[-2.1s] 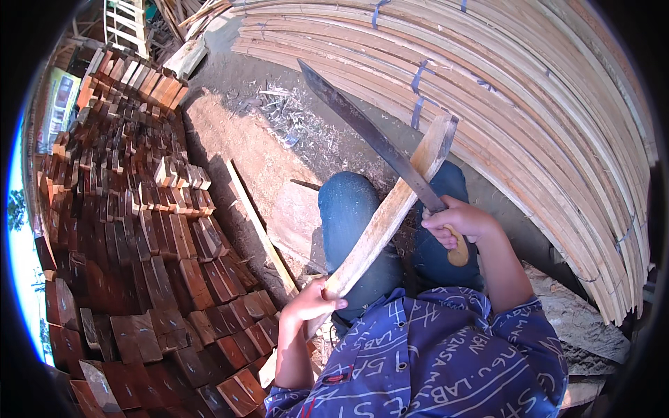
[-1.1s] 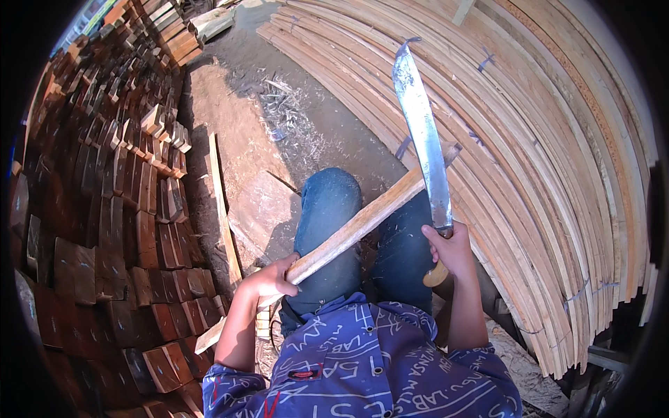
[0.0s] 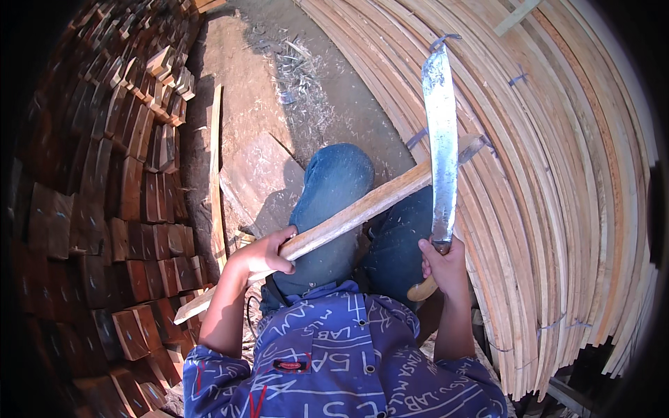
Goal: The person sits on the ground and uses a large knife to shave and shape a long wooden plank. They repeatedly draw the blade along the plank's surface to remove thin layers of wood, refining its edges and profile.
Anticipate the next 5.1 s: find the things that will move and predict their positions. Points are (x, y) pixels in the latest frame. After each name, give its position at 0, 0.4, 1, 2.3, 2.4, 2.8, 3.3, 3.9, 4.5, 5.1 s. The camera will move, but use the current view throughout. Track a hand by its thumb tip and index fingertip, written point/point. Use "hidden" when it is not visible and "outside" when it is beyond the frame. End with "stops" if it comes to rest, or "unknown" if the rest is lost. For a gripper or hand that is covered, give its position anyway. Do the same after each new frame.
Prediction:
large steel knife with wooden handle: (444, 162) (450, 166) (469, 174) (454, 173) (467, 170) (438, 169) (421, 169) (448, 164) (414, 172) (385, 186)
right hand: (418, 242)/(426, 246) (427, 245)/(434, 249) (440, 241)/(446, 246) (437, 249)/(444, 252) (440, 245)/(447, 248) (430, 252)/(437, 253) (419, 256)/(425, 251) (420, 244)/(429, 246) (410, 254)/(417, 252) (398, 266)/(406, 259)

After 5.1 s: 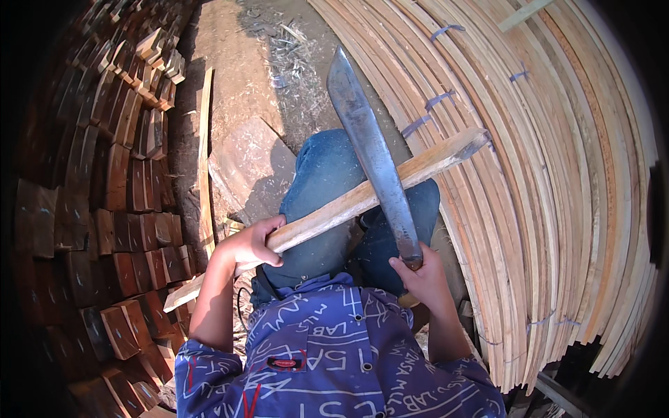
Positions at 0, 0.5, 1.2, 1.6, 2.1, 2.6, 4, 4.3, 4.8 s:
large steel knife with wooden handle: (382, 175) (400, 166) (388, 165) (383, 170) (380, 171) (393, 170) (379, 174) (446, 151) (440, 156)
right hand: (394, 259)/(402, 252) (396, 254)/(404, 249) (395, 254)/(403, 250) (392, 253)/(401, 247) (393, 254)/(403, 248) (398, 255)/(405, 249) (391, 258)/(397, 250) (412, 243)/(418, 241) (405, 247)/(411, 240)

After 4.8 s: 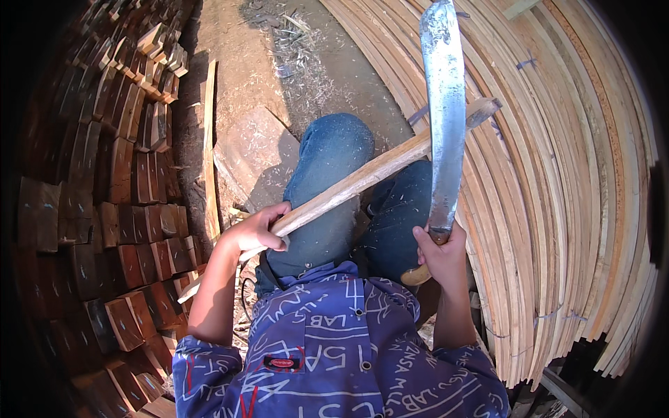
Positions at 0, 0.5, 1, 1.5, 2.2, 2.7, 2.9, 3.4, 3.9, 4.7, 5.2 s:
large steel knife with wooden handle: (447, 141) (395, 153) (378, 163) (381, 162) (339, 175) (393, 151) (421, 147) (408, 148) (396, 156) (436, 148) (389, 159)
right hand: (412, 235)/(418, 228) (398, 240)/(405, 231) (397, 246)/(403, 235) (393, 251)/(401, 236) (384, 260)/(391, 248) (395, 244)/(402, 236) (401, 237)/(408, 232) (395, 244)/(402, 236) (397, 248)/(404, 240) (405, 245)/(412, 237) (397, 251)/(404, 239)

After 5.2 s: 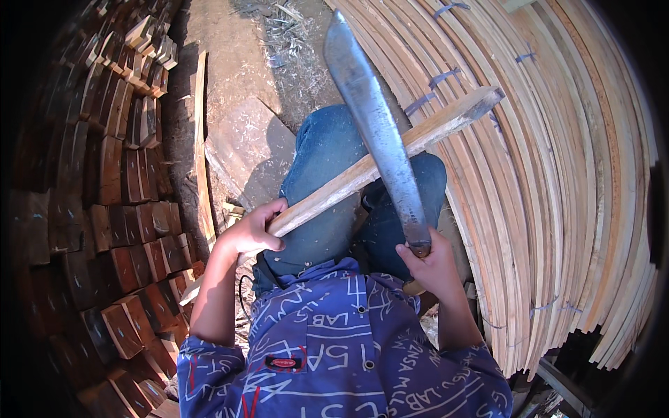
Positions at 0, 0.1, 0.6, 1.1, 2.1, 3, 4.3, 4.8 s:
large steel knife with wooden handle: (388, 152) (373, 160) (383, 150) (429, 139) (367, 153) (370, 128) (364, 117) (479, 136)
long pale carved wooden plank: (331, 192) (330, 194) (327, 190) (327, 190) (325, 187) (341, 173) (345, 168) (344, 162)
left hand: (282, 247)/(281, 225) (280, 249)/(279, 225) (277, 250)/(279, 227) (278, 250)/(279, 227) (283, 248)/(281, 226) (293, 236)/(281, 200) (306, 241)/(274, 225) (305, 234)/(276, 215)
right hand: (397, 246)/(404, 234) (395, 250)/(402, 235) (402, 249)/(409, 236) (408, 241)/(415, 230) (388, 241)/(395, 231) (432, 199)/(448, 188) (448, 143)/(452, 136) (453, 180)/(457, 195)

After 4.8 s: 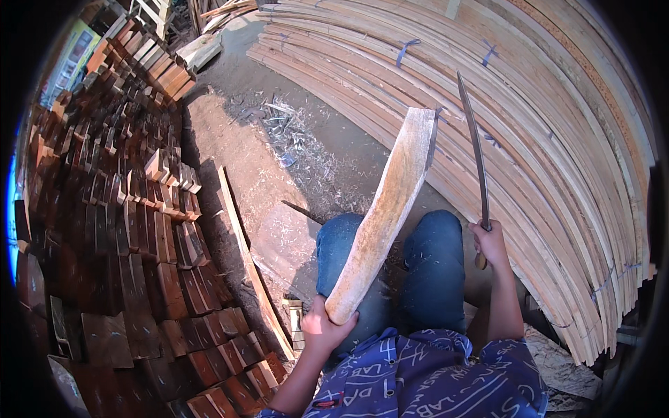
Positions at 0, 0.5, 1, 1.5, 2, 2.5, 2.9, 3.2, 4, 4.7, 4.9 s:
large steel knife with wooden handle: (480, 170) (429, 210) (437, 208) (445, 195) (454, 187) (502, 156) (353, 224) (358, 230) (359, 224) (337, 262) (355, 201)
long pale carved wooden plank: (370, 247) (365, 249) (359, 247) (354, 258) (359, 275) (373, 268) (372, 254) (357, 255) (351, 273) (359, 232) (357, 233)
left hand: (354, 315)/(326, 306) (354, 314)/(325, 306) (352, 312)/(322, 304) (341, 324)/(321, 301) (341, 337)/(332, 326) (355, 307)/(339, 300) (353, 300)/(340, 297) (354, 313)/(340, 296) (334, 350)/(345, 338) (342, 336)/(343, 321) (340, 337)/(341, 322)
right hand: (471, 223)/(478, 235) (444, 240)/(451, 244) (446, 238)/(452, 245) (447, 233)/(455, 242) (452, 233)/(461, 239) (471, 235)/(482, 243) (430, 254)/(436, 247) (423, 256)/(429, 251) (422, 261)/(425, 254) (411, 250)/(417, 242) (431, 215)/(438, 208)

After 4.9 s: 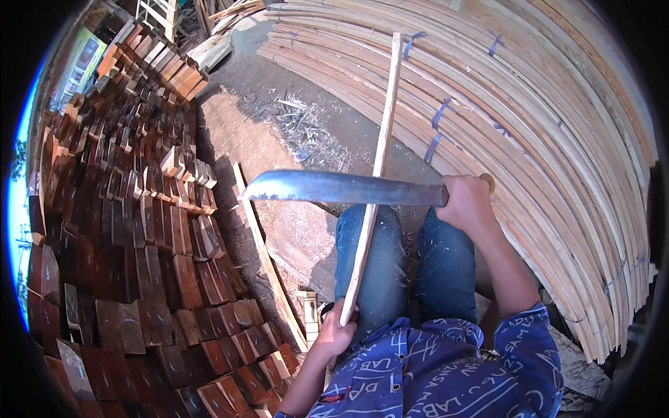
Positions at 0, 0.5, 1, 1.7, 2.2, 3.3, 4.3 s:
large steel knife with wooden handle: (366, 189) (342, 224) (364, 223) (347, 232) (370, 226) (393, 185) (396, 165)
long pale carved wooden plank: (369, 222) (379, 207) (387, 211) (382, 208) (390, 206) stops
left hand: (351, 325)/(352, 310) (357, 321)/(352, 308) (361, 321)/(352, 307) (362, 316)/(347, 304) (365, 315)/(347, 303) (363, 310)/(343, 296) (363, 308)/(341, 295)
right hand: (441, 202)/(448, 195) (420, 232)/(426, 224) (445, 209)/(447, 199) (423, 229)/(429, 221) (437, 210)/(442, 202) (438, 243)/(442, 240) (467, 184)/(473, 179)

